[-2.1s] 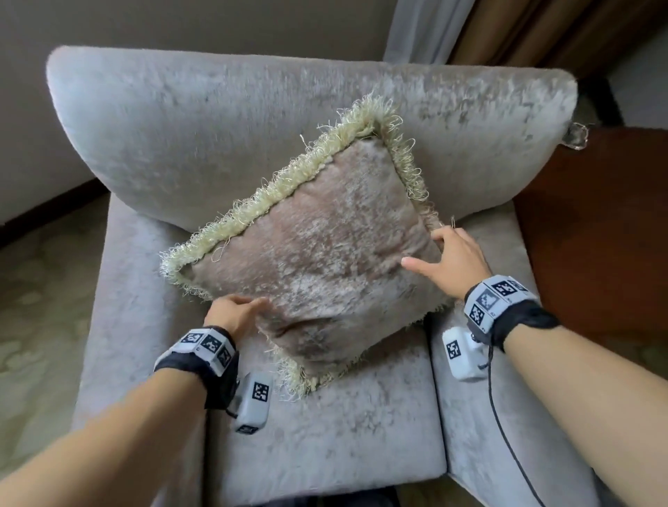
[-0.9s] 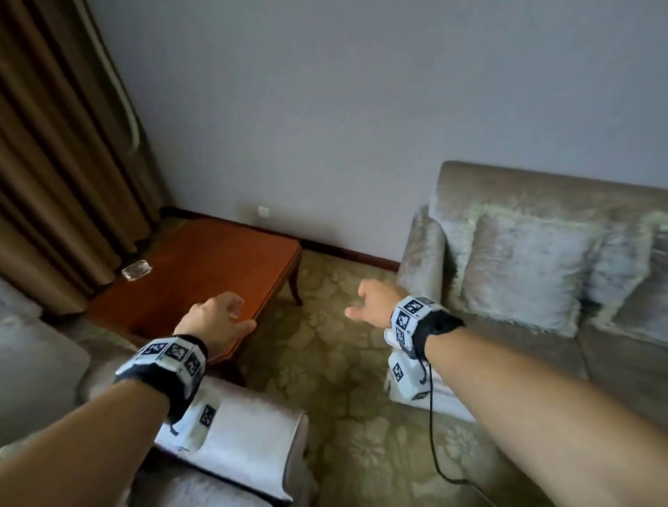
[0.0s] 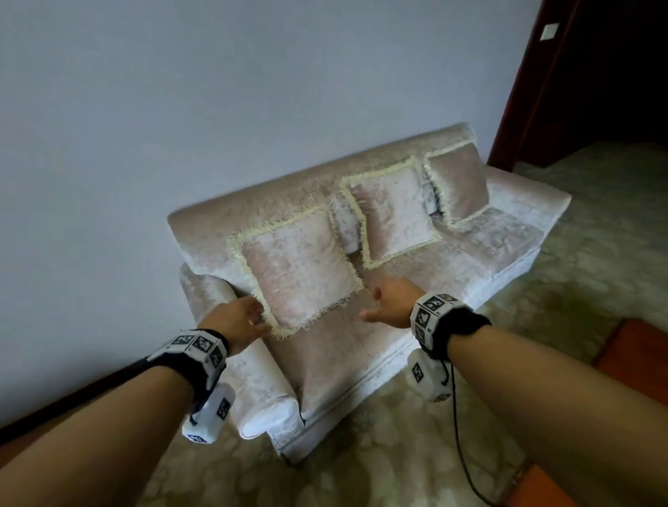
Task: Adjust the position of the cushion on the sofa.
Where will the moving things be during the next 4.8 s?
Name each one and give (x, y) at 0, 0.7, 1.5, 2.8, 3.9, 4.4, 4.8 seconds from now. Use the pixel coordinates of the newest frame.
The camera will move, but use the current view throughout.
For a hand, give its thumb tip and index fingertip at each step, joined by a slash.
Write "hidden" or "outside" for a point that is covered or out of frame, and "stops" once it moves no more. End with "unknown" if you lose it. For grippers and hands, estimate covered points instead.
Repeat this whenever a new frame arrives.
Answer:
beige velvet fringed cushion: (299, 269) (299, 269) (299, 269) (300, 254) (290, 242) (296, 236) (296, 236)
left hand: (271, 323)/(262, 310) (332, 259)/(313, 255) (301, 228)/(286, 234) (284, 268)/(271, 281) (286, 255)/(283, 279) (311, 212)/(306, 220) (368, 188)/(358, 193)
right hand: (359, 314)/(380, 303) (389, 246)/(408, 252) (346, 210)/(361, 210) (322, 247)/(322, 241) (308, 220)/(319, 217) (356, 200)/(365, 198) (405, 186)/(417, 185)

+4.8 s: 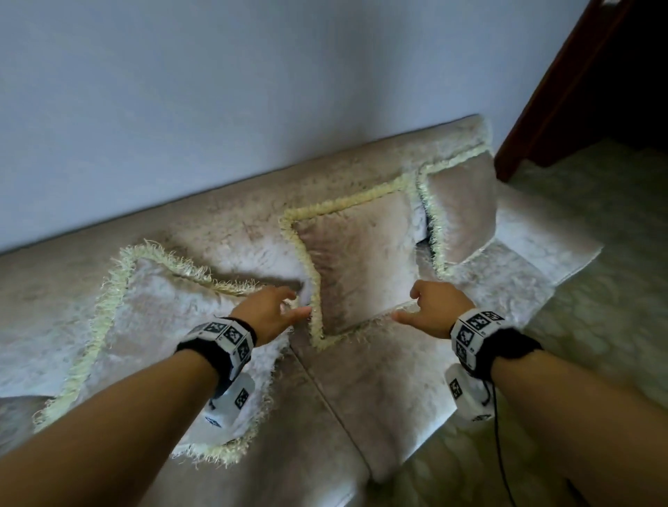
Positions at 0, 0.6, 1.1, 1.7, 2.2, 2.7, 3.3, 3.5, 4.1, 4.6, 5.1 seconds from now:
beige velvet fringed cushion: (357, 261) (357, 261) (357, 261) (357, 261) (357, 261) (361, 249) (364, 248) (369, 242) (357, 250) (364, 247) (375, 242)
left hand: (310, 308)/(294, 297) (544, 343)/(499, 311) (562, 302)/(531, 283) (508, 230)/(486, 228) (412, 225)/(388, 233) (355, 264)/(313, 278) (359, 270)/(330, 277) (364, 280)/(353, 286) (372, 298)/(372, 300) (358, 263)/(356, 278) (426, 215)/(413, 218)
right hand: (389, 312)/(413, 295) (640, 360)/(648, 341) (618, 319)/(626, 308) (527, 240)/(544, 238) (440, 219)/(448, 221) (409, 247)/(413, 244) (404, 242)/(394, 234) (410, 227)/(403, 222) (388, 219)/(384, 210) (400, 217)/(402, 212) (494, 215)/(496, 208)

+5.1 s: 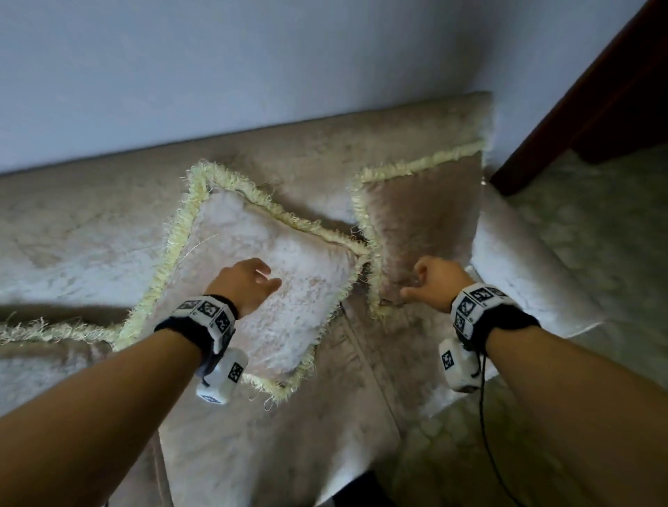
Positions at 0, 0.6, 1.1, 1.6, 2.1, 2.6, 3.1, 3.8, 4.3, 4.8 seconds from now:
beige velvet fringed cushion: (423, 225) (423, 225) (423, 225) (423, 225) (423, 225) (423, 225) (418, 220) (438, 212) (429, 216) (438, 216)
left hand: (281, 278)/(270, 274) (488, 326)/(455, 302) (624, 324)/(591, 300) (538, 236)/(516, 225) (481, 206)/(459, 202) (435, 218)/(404, 215) (417, 243)/(392, 249) (440, 253)/(420, 256) (430, 268)/(418, 283) (427, 229)/(410, 248)
right hand: (400, 293)/(417, 275) (613, 363)/(630, 353) outside (638, 259)/(645, 249) (553, 203)/(557, 198) (490, 199)/(490, 194) (468, 213)/(456, 205) (496, 194)/(477, 187) (477, 181)/(464, 173) (469, 184)/(470, 168)

